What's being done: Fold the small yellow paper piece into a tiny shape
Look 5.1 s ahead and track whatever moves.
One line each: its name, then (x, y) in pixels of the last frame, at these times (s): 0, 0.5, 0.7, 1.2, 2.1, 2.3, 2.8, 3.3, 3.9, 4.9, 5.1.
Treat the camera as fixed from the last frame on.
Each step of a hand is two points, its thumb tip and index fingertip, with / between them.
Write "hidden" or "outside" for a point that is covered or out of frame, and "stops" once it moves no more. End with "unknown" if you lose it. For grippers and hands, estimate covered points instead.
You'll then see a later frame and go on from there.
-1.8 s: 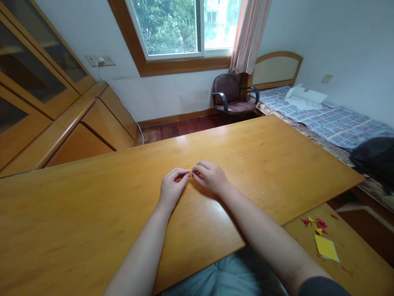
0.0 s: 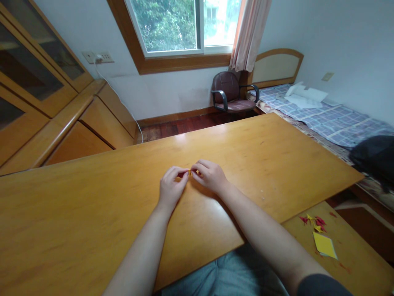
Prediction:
left hand: (188, 173)/(190, 174) (186, 172)/(187, 172) (186, 172)/(187, 172) (187, 173)/(189, 173) (187, 174)/(190, 173) (188, 174)/(191, 174) (186, 172)/(189, 172) (183, 169)/(184, 169) (182, 169)/(182, 168) (180, 168)/(179, 167) (180, 168)/(179, 166)

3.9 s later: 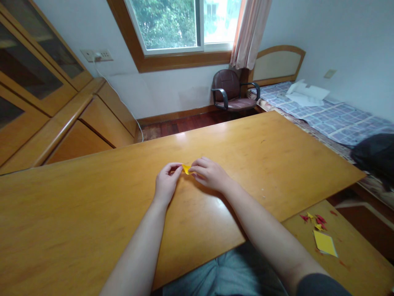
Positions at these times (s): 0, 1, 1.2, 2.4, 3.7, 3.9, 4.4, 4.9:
right hand: (194, 174)/(189, 174) (192, 174)/(188, 172) (193, 173)/(188, 171) (192, 171)/(191, 170) (193, 170)/(192, 164) (193, 170)/(192, 157) (195, 164)/(195, 162) (194, 166)/(194, 164)

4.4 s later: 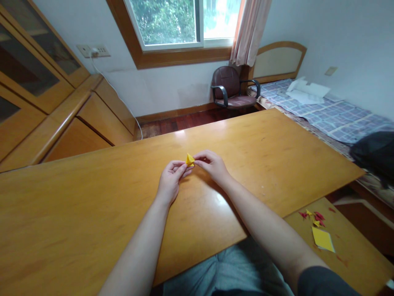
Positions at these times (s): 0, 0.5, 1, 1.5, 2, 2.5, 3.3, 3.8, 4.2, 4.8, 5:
right hand: (194, 162)/(194, 160) (194, 163)/(193, 162) (192, 166)/(192, 161) (193, 166)/(193, 162) (191, 165)/(193, 162) (191, 164)/(194, 161) (192, 164)/(193, 161) (193, 165)/(190, 162) (192, 166)/(190, 165) stops

